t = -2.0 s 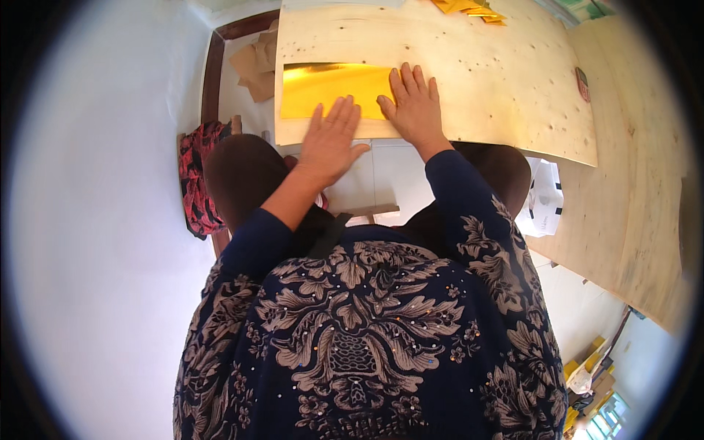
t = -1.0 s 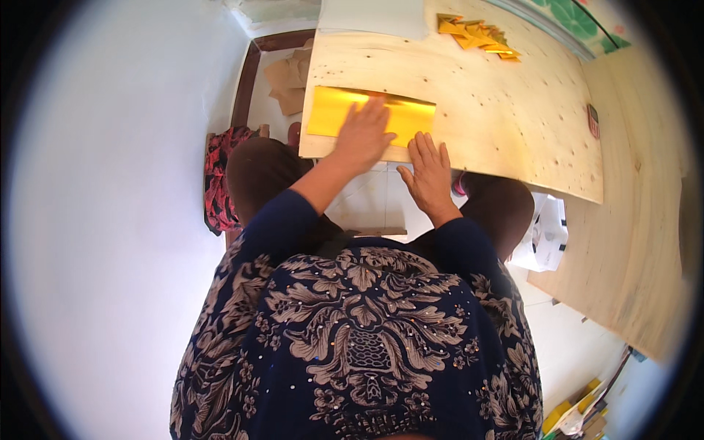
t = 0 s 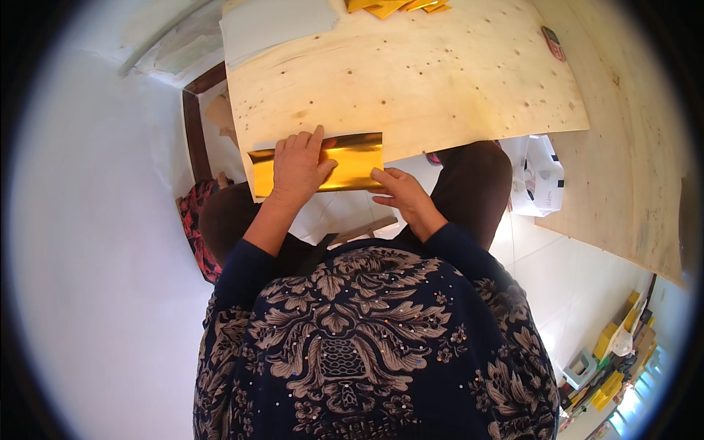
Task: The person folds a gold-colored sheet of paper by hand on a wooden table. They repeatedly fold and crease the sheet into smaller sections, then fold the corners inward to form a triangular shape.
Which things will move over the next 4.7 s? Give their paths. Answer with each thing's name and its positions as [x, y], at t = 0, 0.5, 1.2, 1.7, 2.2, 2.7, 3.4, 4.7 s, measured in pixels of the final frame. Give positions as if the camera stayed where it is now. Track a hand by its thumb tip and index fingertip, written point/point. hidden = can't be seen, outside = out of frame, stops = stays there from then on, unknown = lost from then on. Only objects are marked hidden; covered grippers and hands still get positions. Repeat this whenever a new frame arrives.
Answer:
gold foil paper sheet: [318, 164] [359, 201] [445, 214] [464, 201] [462, 194] [436, 167] [436, 163] [326, 133]
left hand: [331, 164]/[320, 131] [385, 174]/[392, 138] [430, 140]/[426, 127] [452, 157]/[445, 148] [404, 181]/[396, 166] [310, 133]/[307, 121] [294, 120]/[301, 108] [270, 125]/[260, 120]
right hand: [373, 172]/[370, 175] [415, 206]/[417, 198] [498, 207]/[502, 201] [500, 191]/[534, 167] [536, 169]/[535, 157] [570, 164]/[565, 149] [566, 161]/[557, 153] [380, 110]/[386, 93]

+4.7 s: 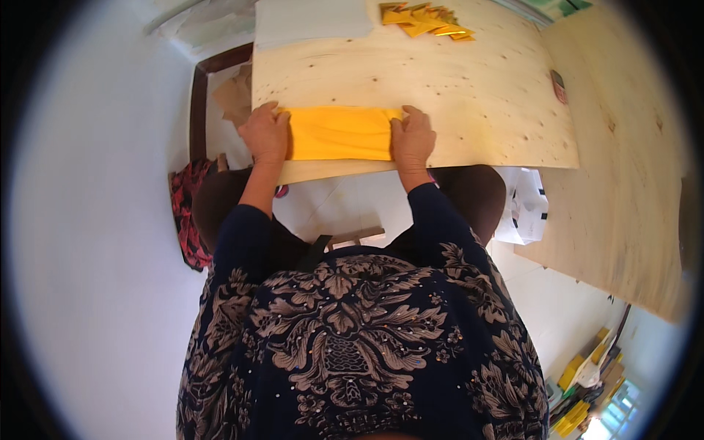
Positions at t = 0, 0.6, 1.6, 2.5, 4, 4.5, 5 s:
gold foil paper sheet: [340, 133] [344, 133] [334, 130] [335, 133] [348, 165] [436, 229] [458, 224]
left hand: [285, 115]/[275, 108] [316, 134]/[292, 106] [358, 126]/[343, 99] [314, 132]/[292, 105] [310, 198]/[288, 159] [448, 205]/[446, 185] [465, 206]/[458, 196]
right hand: [393, 122]/[403, 107] [393, 120]/[395, 117] [360, 132]/[376, 102] [363, 132]/[373, 105] [404, 170]/[405, 165] [490, 242]/[497, 227] [490, 235]/[507, 215]

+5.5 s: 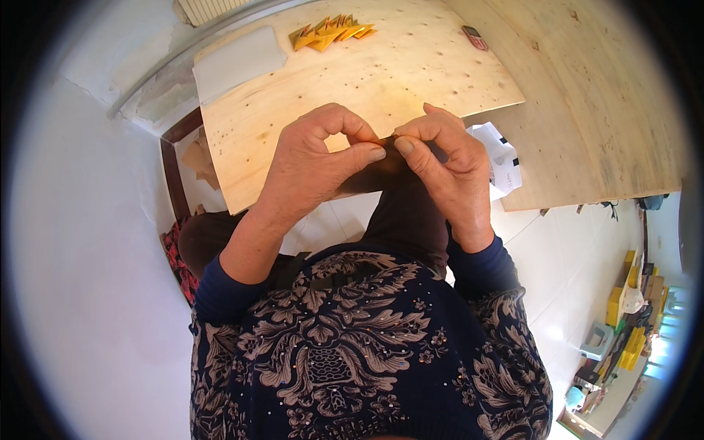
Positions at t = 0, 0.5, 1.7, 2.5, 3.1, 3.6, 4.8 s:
gold foil paper sheet: [376, 170] [352, 147] [282, 135] [276, 153] [279, 152] stops
left hand: [375, 153]/[367, 145] [321, 102]/[320, 94] [217, 157]/[216, 155] [216, 173]/[221, 163] [277, 142]/[250, 124] [272, 144]/[250, 125] [324, 180]/[325, 171]
right hand: [394, 144]/[402, 141] [416, 147]/[414, 145] [340, 88]/[340, 89] [337, 155]/[333, 153] [335, 157]/[330, 153] [276, 143]/[265, 130] [324, 150]/[318, 132]

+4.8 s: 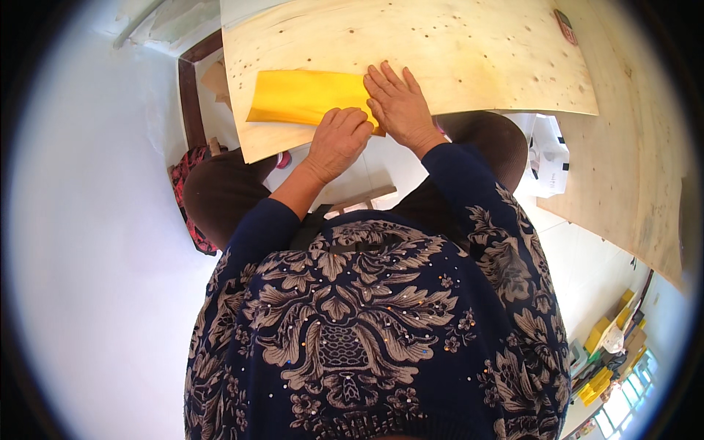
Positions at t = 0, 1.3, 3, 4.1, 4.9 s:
left hand: [364, 136]/[368, 127] [337, 85]/[334, 94] [331, 87]/[325, 95] [333, 86]/[322, 92] [332, 83]/[321, 90]
right hand: [371, 100]/[367, 77] [387, 75]/[382, 63] [390, 110]/[385, 88] stops

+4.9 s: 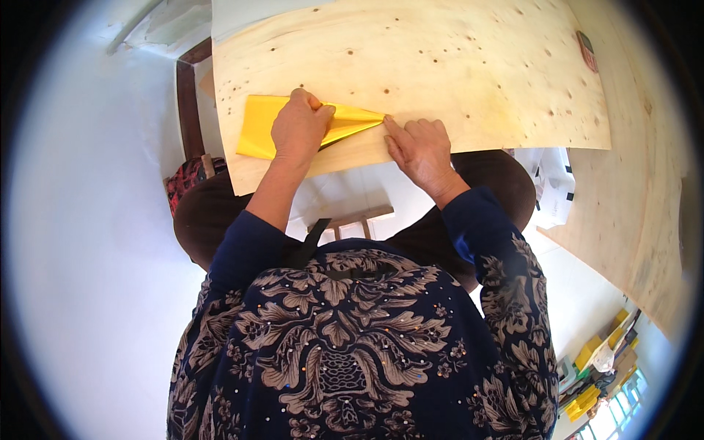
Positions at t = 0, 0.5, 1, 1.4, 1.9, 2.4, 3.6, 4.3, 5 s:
gold foil paper sheet: [301, 123] [298, 122] [294, 121] [296, 125] [298, 120] [301, 122] [307, 124] [322, 206] [349, 225]
left hand: [328, 109]/[316, 115] [341, 127]/[335, 120] [349, 135]/[338, 118] [342, 188]/[329, 153] [359, 178]/[344, 135] [359, 180]/[342, 137] [309, 212]/[301, 191] [318, 201]/[312, 190] [252, 212]/[256, 195]
right hand: [391, 138]/[388, 120] [393, 132]/[390, 118] [341, 96]/[336, 74] [341, 96]/[335, 73] [339, 94]/[336, 71] [319, 93]/[328, 61] [362, 162]/[351, 138] [354, 223]/[350, 191] [376, 211]/[378, 203]

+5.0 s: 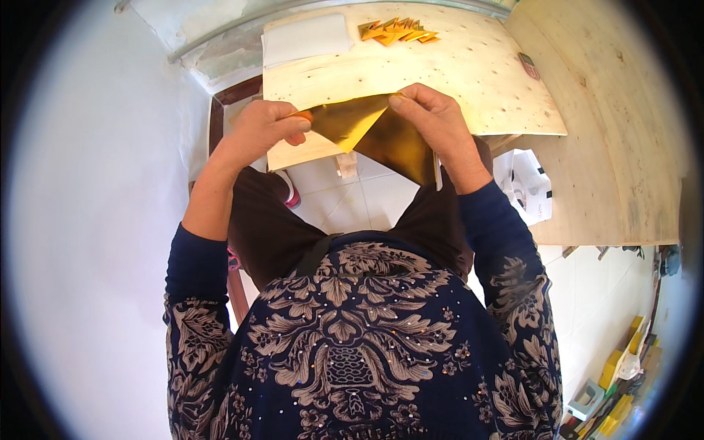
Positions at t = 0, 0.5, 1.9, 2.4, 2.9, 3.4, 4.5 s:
gold foil paper sheet: [372, 132] [365, 132] [302, 123] [308, 128] [306, 129] [298, 126] [301, 143]
left hand: [307, 122]/[305, 128] [345, 103]/[341, 100] [325, 91]/[318, 93] [340, 112]/[335, 110] [337, 109]/[332, 104] [339, 166]/[338, 124] [335, 152]/[332, 148]
right hand: [390, 101]/[389, 108] [382, 116]/[387, 110] [406, 103]/[405, 91] [372, 116]/[362, 108] [361, 118]/[347, 112] [356, 118]/[348, 114] [366, 135]/[357, 132]

